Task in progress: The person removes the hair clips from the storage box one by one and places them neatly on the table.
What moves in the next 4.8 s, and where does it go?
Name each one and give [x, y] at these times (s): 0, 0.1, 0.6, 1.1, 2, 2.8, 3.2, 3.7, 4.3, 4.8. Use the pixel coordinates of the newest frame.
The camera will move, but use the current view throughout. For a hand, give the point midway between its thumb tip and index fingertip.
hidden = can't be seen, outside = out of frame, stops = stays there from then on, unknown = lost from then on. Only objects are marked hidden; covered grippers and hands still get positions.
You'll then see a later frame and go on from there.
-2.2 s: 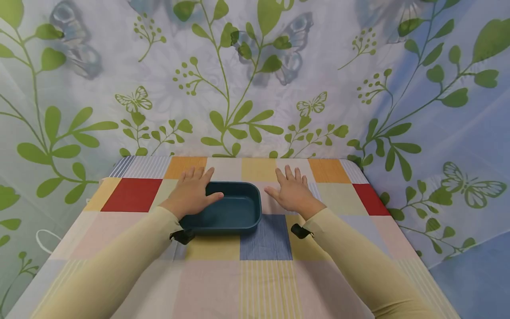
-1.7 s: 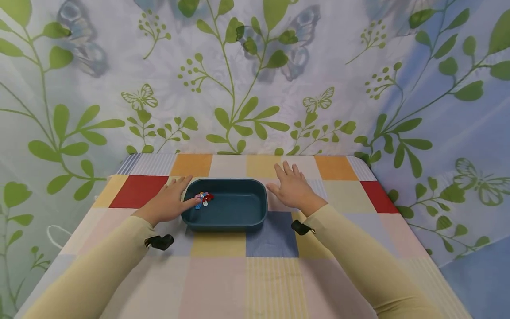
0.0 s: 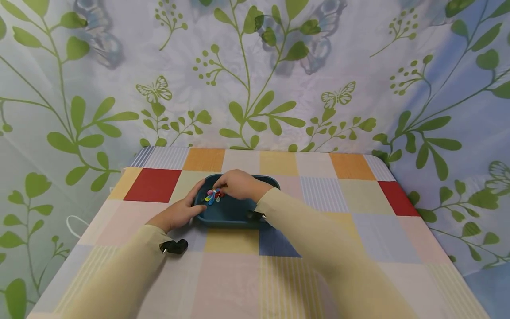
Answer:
light blue hair clip: [213, 195] [213, 195] hidden hidden hidden hidden hidden hidden [224, 181] [243, 166]
right hand: [219, 190] [218, 192] [216, 204] [218, 203] [219, 204] [219, 203] [217, 201] [214, 194] [222, 181] [241, 166]

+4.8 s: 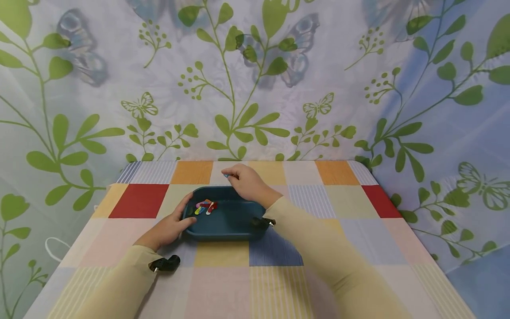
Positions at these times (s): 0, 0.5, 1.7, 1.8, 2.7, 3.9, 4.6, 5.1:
light blue hair clip: [229, 175] [256, 170] [275, 194] stops
right hand: [227, 175] [256, 170] [278, 194] [277, 195] [277, 197] [277, 199] [277, 199] [279, 194]

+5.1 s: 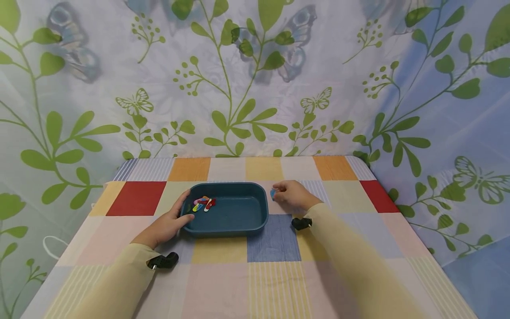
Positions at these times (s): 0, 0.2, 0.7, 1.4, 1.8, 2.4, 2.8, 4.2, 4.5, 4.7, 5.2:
right hand: [277, 191] [279, 179] [243, 175] [213, 194] [210, 203] [211, 207] [212, 206] [214, 212] stops

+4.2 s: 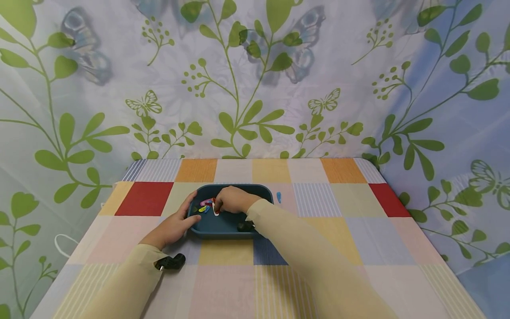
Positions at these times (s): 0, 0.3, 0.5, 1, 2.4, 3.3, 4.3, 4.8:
red hair clip: hidden hidden hidden [215, 207] [235, 184] [280, 177] [284, 191] [284, 193]
right hand: [220, 213] [219, 214] [219, 214] [219, 214] [234, 185] [281, 177] [287, 193] [286, 195]

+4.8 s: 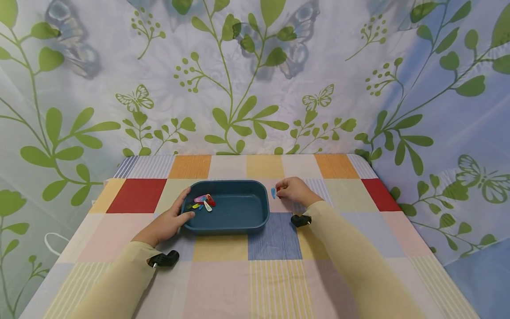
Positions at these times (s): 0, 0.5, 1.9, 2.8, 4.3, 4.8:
right hand: [280, 191] [281, 191] [281, 193] [282, 191] [226, 181] [210, 197]

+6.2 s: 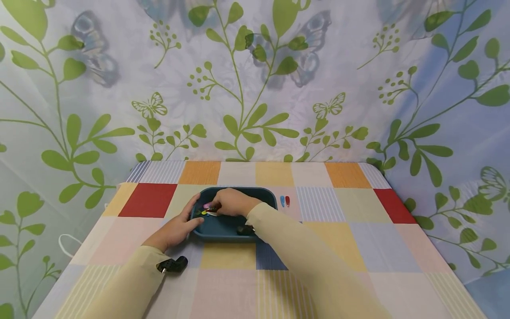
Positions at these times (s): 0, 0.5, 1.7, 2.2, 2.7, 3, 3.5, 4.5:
dark red hair clip: hidden hidden hidden hidden hidden [214, 207] [224, 197] [267, 175]
right hand: [216, 213] [219, 216] [219, 213] [217, 214] [217, 211] [215, 207] [224, 199] [268, 178]

